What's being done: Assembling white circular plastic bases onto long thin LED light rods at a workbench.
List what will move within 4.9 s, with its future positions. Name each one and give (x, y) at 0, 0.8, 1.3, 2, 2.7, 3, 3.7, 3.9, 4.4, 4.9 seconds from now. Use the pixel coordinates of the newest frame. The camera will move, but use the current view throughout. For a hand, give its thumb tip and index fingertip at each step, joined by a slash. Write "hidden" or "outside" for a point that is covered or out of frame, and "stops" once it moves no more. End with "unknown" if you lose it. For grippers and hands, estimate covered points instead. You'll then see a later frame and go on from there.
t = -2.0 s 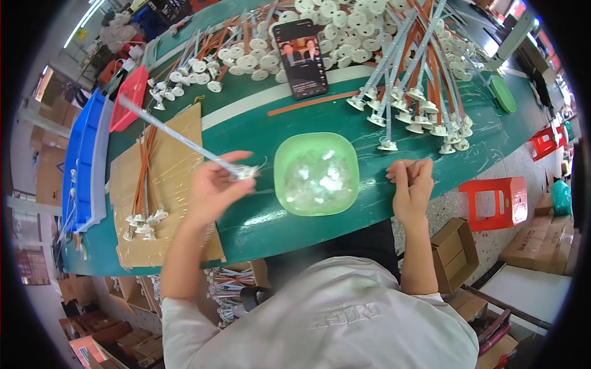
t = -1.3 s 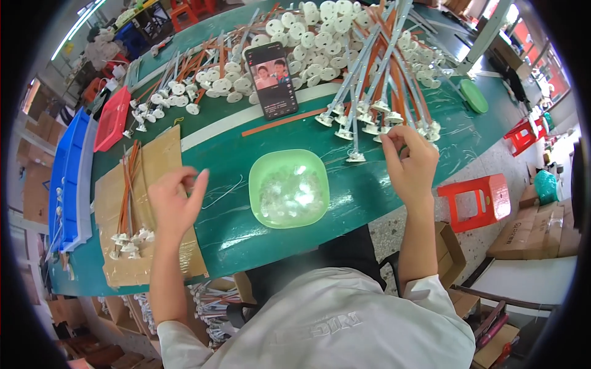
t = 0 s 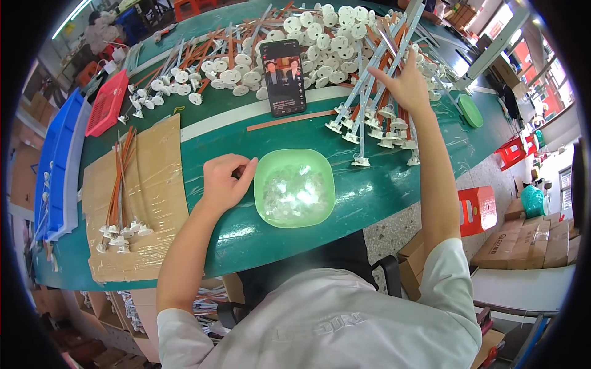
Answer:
LED rod with white base: (292, 119) (292, 119) (296, 123) (385, 90) (269, 127) (254, 118) (233, 134) (237, 135) (199, 159) (194, 167)
bunch of LED rods with white bases: (388, 90) (389, 103) (399, 109) stops
left hand: (254, 161)/(249, 166) (256, 163)/(252, 167) (256, 163)/(251, 166) (254, 161)/(251, 161) (281, 195)/(293, 194) (258, 204)/(284, 193) (285, 232)/(295, 173) (277, 227)/(292, 180) (281, 242)/(290, 201) (285, 223)/(284, 188)
right hand: (372, 72)/(407, 52) (376, 69)/(402, 53) (335, 126)/(324, 119) (346, 98)/(346, 91) (313, 157)/(320, 135) (281, 226)/(273, 219) (292, 220)/(291, 211) (296, 218)/(291, 213) (306, 213)/(300, 206) (308, 205)/(301, 198)

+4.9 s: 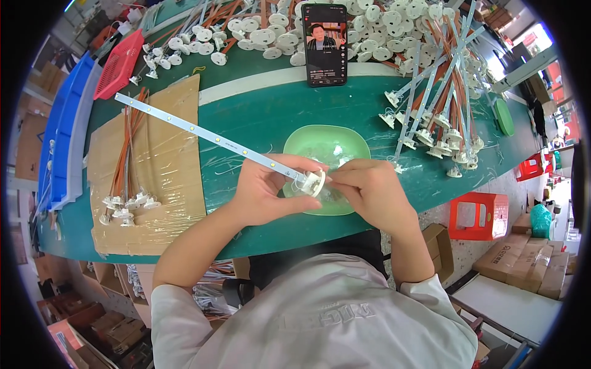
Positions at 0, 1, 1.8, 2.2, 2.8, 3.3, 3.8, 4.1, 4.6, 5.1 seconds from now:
LED rod with white base: (214, 138) (215, 128) (207, 136) (201, 151) (197, 153) (194, 165) (233, 165) (233, 160) (237, 151) (156, 91)
left hand: (314, 210)/(318, 170) (315, 219)/(327, 181) (316, 217)/(327, 182) (317, 215)/(325, 179) (316, 213)/(326, 179) (313, 220)/(326, 184) (288, 227)/(301, 164) (296, 222)/(302, 163) (289, 215)/(299, 161) (183, 158)/(172, 132)
right hand: (338, 190)/(332, 182) (340, 173)/(333, 162) (335, 177)/(332, 167) (332, 178)/(331, 168) (336, 181)/(335, 176) (335, 184)/(331, 181) (317, 195)/(318, 193) (316, 196)/(315, 194) (312, 194)/(313, 190) (409, 174)/(414, 173)

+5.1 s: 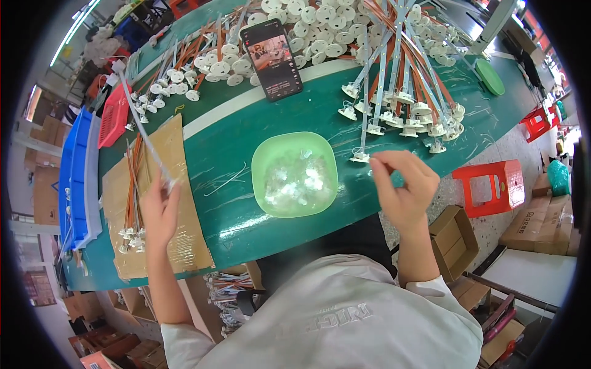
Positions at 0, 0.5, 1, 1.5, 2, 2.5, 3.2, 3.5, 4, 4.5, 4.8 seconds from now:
LED rod with white base: (145, 136) (157, 171) stops
LED rod with white base: (372, 77) (371, 60) (256, 119) (218, 154) (218, 157) (223, 152) (183, 159) (193, 158) (185, 170) (185, 171) (182, 174)
left hand: (178, 187)/(165, 167) (237, 169)/(229, 165) (263, 217)/(276, 187) (267, 239)/(279, 199) (270, 237)/(280, 197) (263, 238)/(283, 198) (268, 217)/(270, 178) (276, 222)/(279, 186) (282, 227)/(283, 188) (279, 223)/(281, 186) (282, 220)/(282, 185)
right hand: (371, 161)/(375, 159) (352, 107)/(346, 97) (278, 213)/(267, 205) (285, 212)/(272, 206) (286, 218)/(272, 209) (289, 214)/(278, 208) (300, 193)/(291, 175) (301, 196)/(298, 191) (300, 182)/(297, 175) (299, 184)/(289, 177) (303, 177)/(298, 173)

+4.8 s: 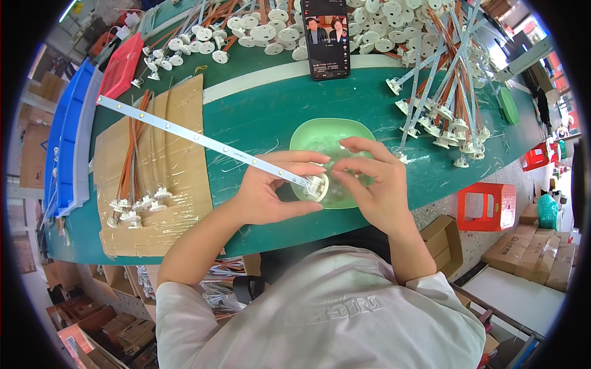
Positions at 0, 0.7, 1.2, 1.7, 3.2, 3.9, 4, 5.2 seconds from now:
LED rod with white base: (209, 143) (202, 145) (194, 161) (196, 162) (224, 167) (237, 158) (237, 158) (232, 156)
left hand: (315, 210)/(325, 172) (317, 209)/(326, 174) (317, 213)/(327, 178) (316, 212)/(326, 176) (303, 205)/(309, 153) (295, 202)/(308, 155) stops
right hand: (343, 167)/(340, 162) (352, 165)/(352, 158) (331, 176)/(331, 171) (335, 176)/(334, 170) (323, 187)/(325, 187) (323, 187)/(324, 186) (322, 187)/(323, 187) (318, 186)/(317, 183)

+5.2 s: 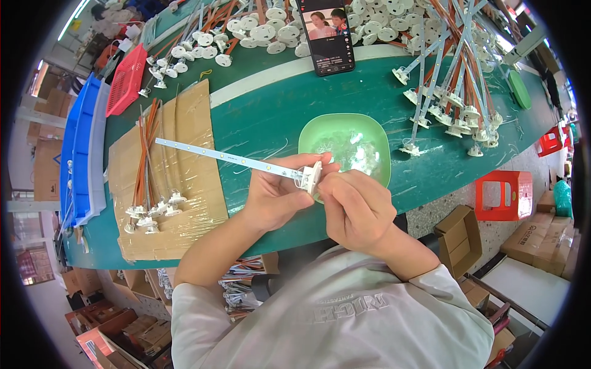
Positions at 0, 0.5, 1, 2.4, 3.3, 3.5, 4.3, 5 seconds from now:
LED rod with white base: (236, 160) (234, 154) (147, 104) (181, 132) stops
LED rod with white base: (419, 99) (419, 99) (419, 99) (246, 132) (228, 131) (230, 134) (235, 145) (225, 142)
left hand: (305, 203)/(314, 149) (309, 201)/(318, 152) (206, 139)/(187, 110) (299, 196)/(319, 174) (299, 220)/(317, 178) (299, 225)/(316, 168) (302, 237)/(325, 188) (316, 222)/(327, 182)
right hand: (328, 183)/(326, 181) (326, 183)/(326, 181) (423, 157)/(440, 179) (309, 200)/(303, 194) (321, 202)/(317, 200) (322, 209)/(316, 210) (334, 221)/(329, 222) (341, 181)/(336, 174)

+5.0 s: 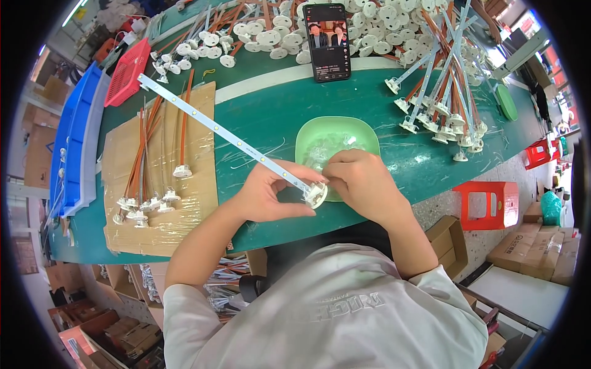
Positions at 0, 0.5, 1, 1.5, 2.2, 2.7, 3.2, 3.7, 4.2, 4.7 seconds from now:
LED rod with white base: (227, 136) (227, 134) (225, 134) (224, 134) (222, 136) (219, 151) (218, 162) (215, 168) stops
left hand: (309, 217)/(321, 178) (309, 215)/(321, 178) (310, 215)/(322, 177) (310, 217)/(323, 179) (312, 212)/(325, 168) (310, 210)/(323, 167) (313, 218)/(328, 182) (313, 217)/(324, 187) (312, 219)/(323, 189) (312, 222)/(323, 194)
right hand: (334, 181)/(329, 173) (339, 170)/(336, 155) (340, 166)/(338, 157) (341, 154)/(343, 158) (342, 151)/(342, 147) (328, 174)/(324, 162) (328, 176)/(325, 171) (331, 176)/(326, 170) (335, 181)/(336, 179) (333, 189)/(334, 188)

